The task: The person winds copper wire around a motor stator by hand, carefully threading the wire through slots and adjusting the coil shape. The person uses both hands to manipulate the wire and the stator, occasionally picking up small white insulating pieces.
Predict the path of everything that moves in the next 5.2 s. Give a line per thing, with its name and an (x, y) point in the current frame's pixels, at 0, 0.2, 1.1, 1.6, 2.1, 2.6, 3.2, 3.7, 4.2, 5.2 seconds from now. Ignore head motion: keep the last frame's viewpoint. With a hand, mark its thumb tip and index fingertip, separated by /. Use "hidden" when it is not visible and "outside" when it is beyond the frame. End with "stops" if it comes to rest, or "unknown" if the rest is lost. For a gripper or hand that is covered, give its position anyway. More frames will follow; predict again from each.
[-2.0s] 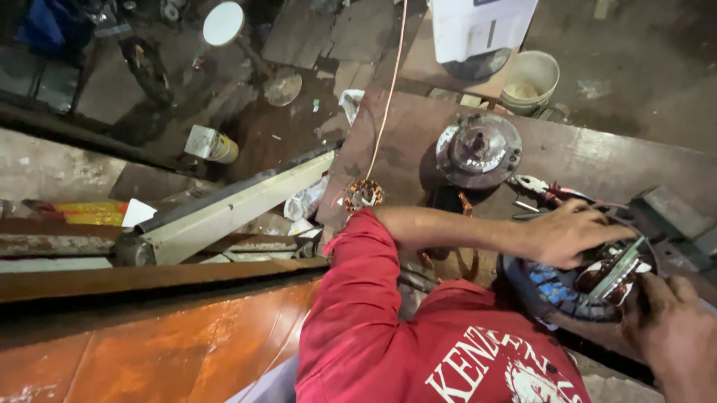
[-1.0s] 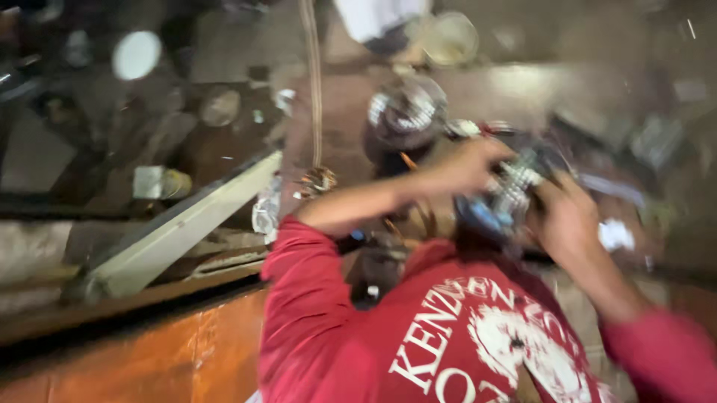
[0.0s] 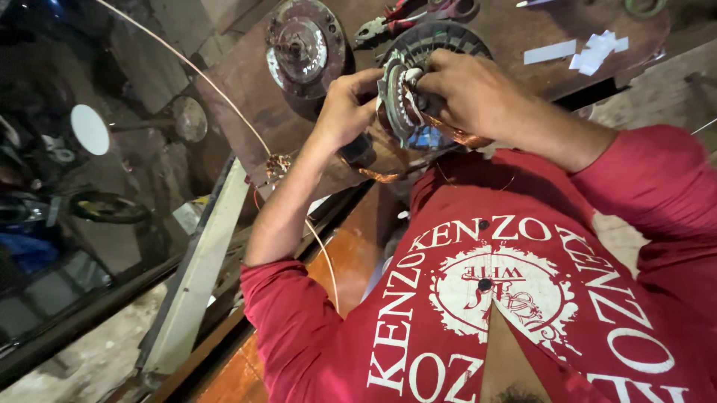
green motor stator: (400, 98) (402, 100) (397, 98) (387, 99) (383, 90) (412, 95) (384, 96) stops
copper wire coil: (454, 132) (457, 130) (423, 114) (424, 127) (437, 123) (451, 119) (437, 108) stops
small white insulating piece: hidden hidden hidden hidden hidden hidden hidden (567, 74) (471, 136) (453, 159)
left hand: (389, 99)/(391, 74) (389, 101)/(393, 77) (376, 111)/(382, 87) (373, 89)/(368, 71) (380, 94)/(390, 36) (389, 93)/(381, 35) (424, 192)/(400, 186) (424, 189)/(400, 189) (456, 145)/(456, 123) (440, 180)/(440, 162)
right hand: (438, 107)/(418, 86) (431, 99)/(425, 79) (417, 97)/(406, 77) (415, 99)/(401, 75) (405, 94)/(402, 74) (449, 86)/(460, 57) (608, 56)/(672, 31) (553, 102)/(564, 75) (492, 134)/(486, 120) (467, 161)/(465, 145)

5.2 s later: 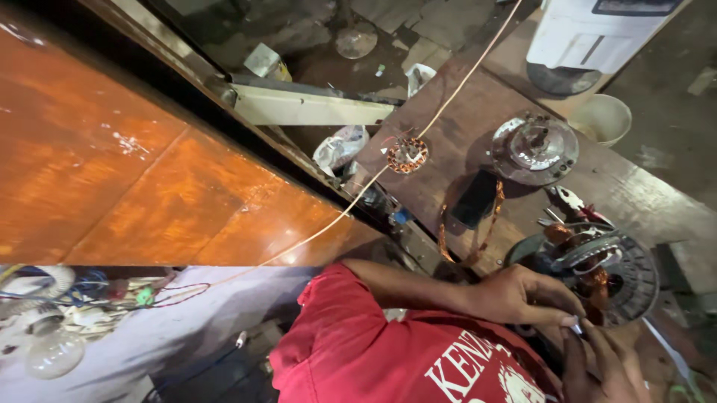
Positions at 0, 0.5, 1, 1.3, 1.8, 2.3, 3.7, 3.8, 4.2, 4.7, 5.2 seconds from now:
green motor stator: (587, 252) (587, 252) (587, 252) (607, 243) (599, 245) (594, 240) (606, 241) (614, 242) (604, 242) (609, 235) (618, 245)
copper wire coil: (598, 291) (598, 291) (598, 291) (618, 301) (599, 292) (590, 292) (640, 284) (632, 285) (646, 290) (650, 287) (671, 286)
small white insulating piece: (576, 327) (595, 366) (687, 291) (644, 257) hidden hidden hidden hidden hidden hidden hidden
left hand: (565, 326)/(576, 319) (572, 359)/(599, 352) (591, 185)/(591, 175) (589, 219)/(586, 217) (594, 229)/(604, 216) (603, 230)/(620, 214) (617, 238)/(664, 221) (618, 236)/(673, 220) (605, 228)/(651, 205) (597, 210)/(624, 209) (601, 228)/(622, 235)
right hand: (569, 337)/(585, 331) (602, 375)/(608, 366) (689, 315)/(706, 305) (637, 271)/(648, 266) (619, 280)/(631, 269) (621, 276)/(625, 266) (678, 284)/(688, 287) (660, 296)/(672, 296) (589, 292)/(646, 277) (578, 291)/(638, 277) (622, 280)/(644, 258)

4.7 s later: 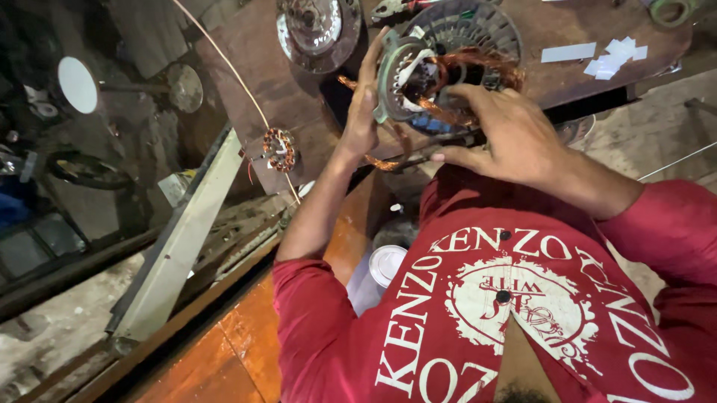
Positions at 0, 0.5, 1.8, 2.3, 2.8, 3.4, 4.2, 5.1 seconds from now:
green motor stator: (406, 81) (417, 83) (419, 84) (419, 86) (418, 81) (437, 70) (427, 78) (424, 78)
copper wire coil: (473, 78) (477, 64) (467, 78) (469, 56) (485, 56) (514, 22) (506, 6) (515, 1)
left hand: (366, 94)/(388, 47) (389, 95)/(417, 60) (391, 115)/(393, 106) (395, 114)/(397, 104) (403, 112)/(402, 101) (412, 102)/(408, 87) (396, 97)/(405, 80) (411, 91)/(423, 69)
right hand: (438, 158)/(456, 86) (446, 112)/(436, 75) (484, 121)/(463, 77) (435, 88)/(431, 81) (427, 98)/(420, 83) (469, 105)/(455, 91) (501, 88)/(483, 68) (472, 118)/(447, 85)

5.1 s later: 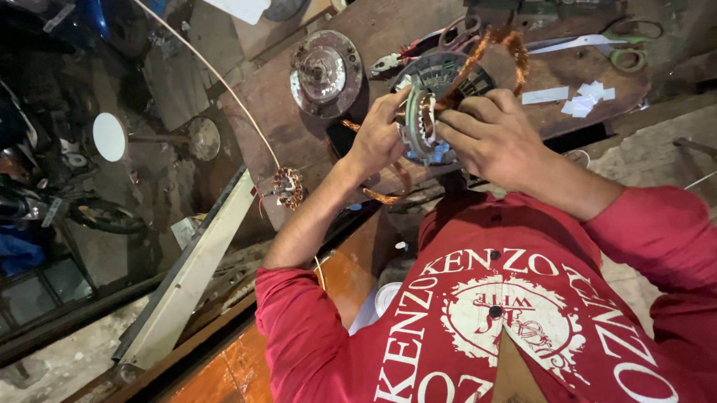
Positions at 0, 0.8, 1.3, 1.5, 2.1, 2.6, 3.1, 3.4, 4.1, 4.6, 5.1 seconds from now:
green motor stator: (419, 119) (418, 115) (422, 111) (425, 113) (426, 114) (421, 117) (424, 114) (423, 116) (428, 111) stops
copper wire coil: (491, 56) (496, 61) (496, 61) (498, 60) (504, 63) (497, 67) (501, 72) (495, 73) (499, 73) (508, 70) (494, 76)
left hand: (409, 130)/(419, 111) (408, 128)/(417, 110) (413, 131)/(426, 107) (413, 132)/(429, 109) (409, 127)/(426, 106) (411, 134)/(425, 112) (402, 130)/(431, 107) (396, 139)/(428, 110) (406, 136)/(431, 103) (417, 129)/(439, 105) (413, 131)/(434, 105)
right hand: (462, 152)/(437, 123) (467, 132)/(453, 115) (445, 127)/(444, 105) (453, 130)/(446, 110) (453, 129)/(447, 111) (446, 133)/(447, 115) (443, 133)/(449, 119) (449, 134)/(451, 121) (446, 123)/(443, 99) (455, 125)/(451, 109) (455, 125)/(444, 105)

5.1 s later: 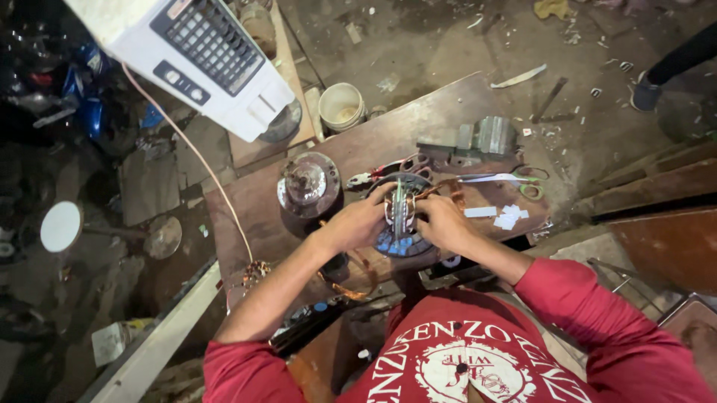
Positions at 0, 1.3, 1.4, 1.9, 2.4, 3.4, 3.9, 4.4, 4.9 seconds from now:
left hand: (383, 223)/(401, 205) (385, 226)/(403, 204) (388, 225)/(398, 209) (392, 222)/(398, 209) (388, 222)/(400, 199) (395, 226)/(407, 204) (398, 214)/(405, 197) (390, 216)/(397, 199) (392, 218)/(398, 199)
right hand: (416, 223)/(408, 207) (421, 222)/(416, 210) (424, 222)/(419, 211) (422, 220)/(416, 204) (422, 216)/(419, 203) (418, 232)/(414, 213) (555, 198)/(563, 191) (525, 218)/(532, 212) (503, 248)/(496, 235)

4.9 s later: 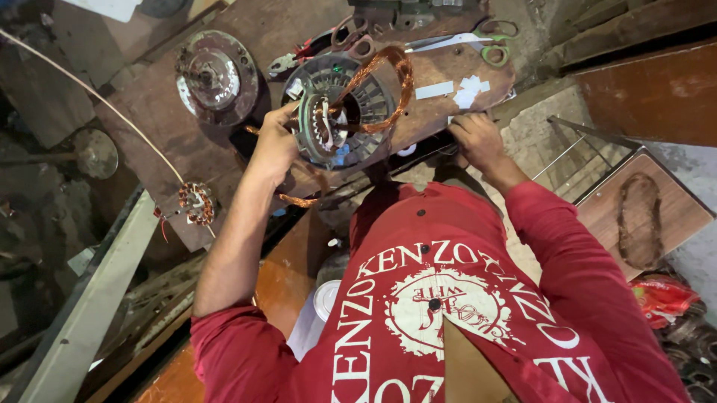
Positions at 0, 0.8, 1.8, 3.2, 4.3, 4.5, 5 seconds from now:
green motor stator: (319, 127) (315, 135) (318, 128) (311, 115) (313, 120) stops
copper wire coil: (381, 90) (372, 101) (377, 95) (375, 82) (381, 77) (385, 75) (378, 81)
small white insulating piece: (451, 120) hidden (387, 164) hidden hidden hidden hidden
left hand: (322, 132)/(325, 105) (314, 141)/(318, 116) (314, 136)/(317, 103) (298, 126)/(298, 96) (305, 137)/(309, 114) stops
right hand: (457, 135)/(450, 122) outside (393, 168)/(388, 162) (348, 143)/(339, 126) (335, 129)/(337, 111) (346, 135)/(340, 121) (338, 129)/(345, 113)

